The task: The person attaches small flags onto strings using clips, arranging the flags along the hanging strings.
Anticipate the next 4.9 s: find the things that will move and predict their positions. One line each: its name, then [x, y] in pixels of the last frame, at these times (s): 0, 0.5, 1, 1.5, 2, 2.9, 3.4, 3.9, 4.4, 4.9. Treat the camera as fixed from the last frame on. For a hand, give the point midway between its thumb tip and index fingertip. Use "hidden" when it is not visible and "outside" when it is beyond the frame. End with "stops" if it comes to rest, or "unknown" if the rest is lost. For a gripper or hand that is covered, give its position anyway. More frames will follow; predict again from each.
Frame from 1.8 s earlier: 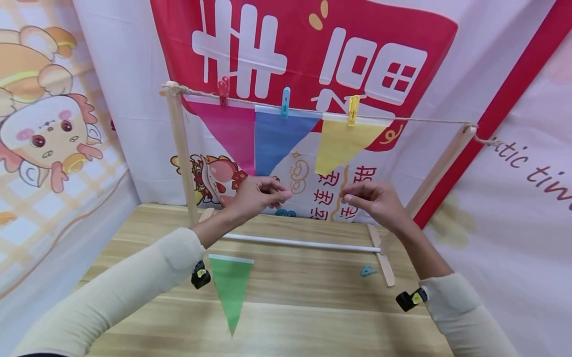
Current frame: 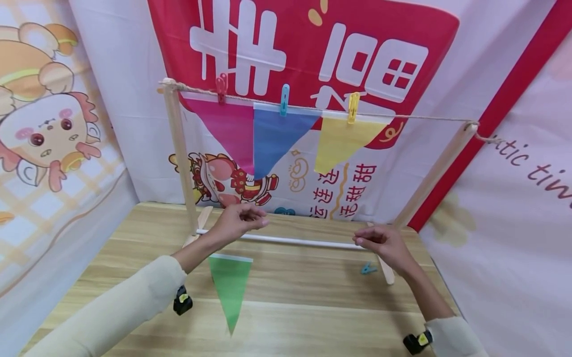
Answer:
green triangular flag: [231, 283] [231, 283] [231, 283] [231, 283] [231, 283] [231, 282] [234, 280] [238, 276] [244, 269] [256, 267]
left hand: [262, 218] [254, 225] [244, 233] [236, 240] [227, 245] [219, 254] [216, 256] [215, 255] [220, 250] [232, 247]
right hand: [351, 238] [357, 247] [361, 254] [362, 259] [361, 267] [362, 268] [360, 266] [360, 263] [360, 257] [360, 251]

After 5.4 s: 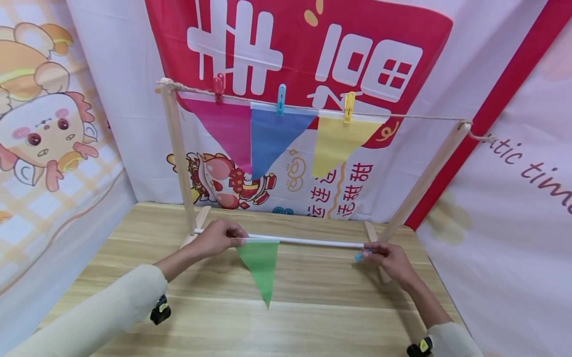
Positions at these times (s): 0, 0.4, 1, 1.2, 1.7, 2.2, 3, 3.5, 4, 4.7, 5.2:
green triangular flag: [262, 262] [267, 258] [276, 250] [278, 248] [285, 243] [293, 235] [300, 222] [305, 214] [315, 204] [327, 197] [335, 191]
light blue clothespin: [361, 257] [363, 252] [366, 243] [366, 241] [367, 231] [372, 220] [373, 204] [376, 190] [375, 180] [382, 163] [390, 151]
left hand: [242, 240] [248, 234] [253, 227] [256, 226] [265, 221] [274, 212] [281, 198] [287, 189] [297, 180] [308, 172] [316, 165]
right hand: [359, 249] [360, 246] [365, 236] [365, 234] [368, 225] [371, 214] [371, 197] [374, 184] [373, 171] [382, 154] [391, 140]

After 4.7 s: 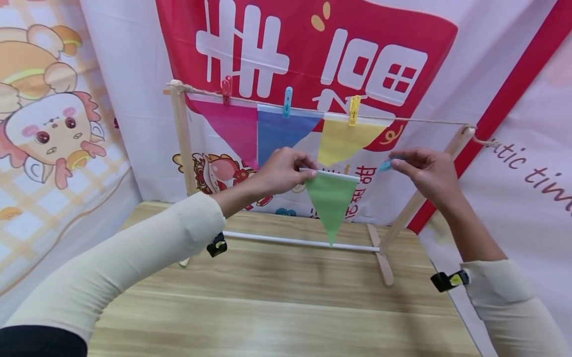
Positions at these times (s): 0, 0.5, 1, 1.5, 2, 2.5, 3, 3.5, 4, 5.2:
green triangular flag: [332, 198] [339, 192] [353, 189] [366, 178] [383, 173] [386, 165] [400, 158] [413, 156] [427, 157] [428, 155]
light blue clothespin: [386, 166] [394, 153] [399, 144] [408, 132] [411, 125] [417, 121] [424, 117] [425, 115] [431, 115] [432, 116]
left hand: [313, 173] [321, 167] [333, 160] [344, 148] [359, 142] [367, 133] [373, 125] [385, 125] [396, 125] [400, 123]
right hand: [386, 157] [395, 143] [404, 132] [413, 124] [418, 114] [423, 108] [429, 104] [432, 100] [437, 97] [433, 99]

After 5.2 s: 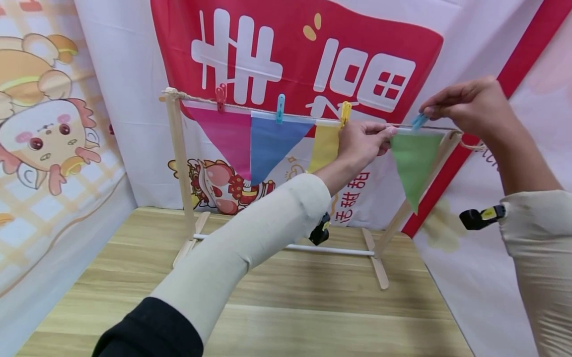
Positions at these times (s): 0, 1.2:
right hand: [420, 105] [408, 109]

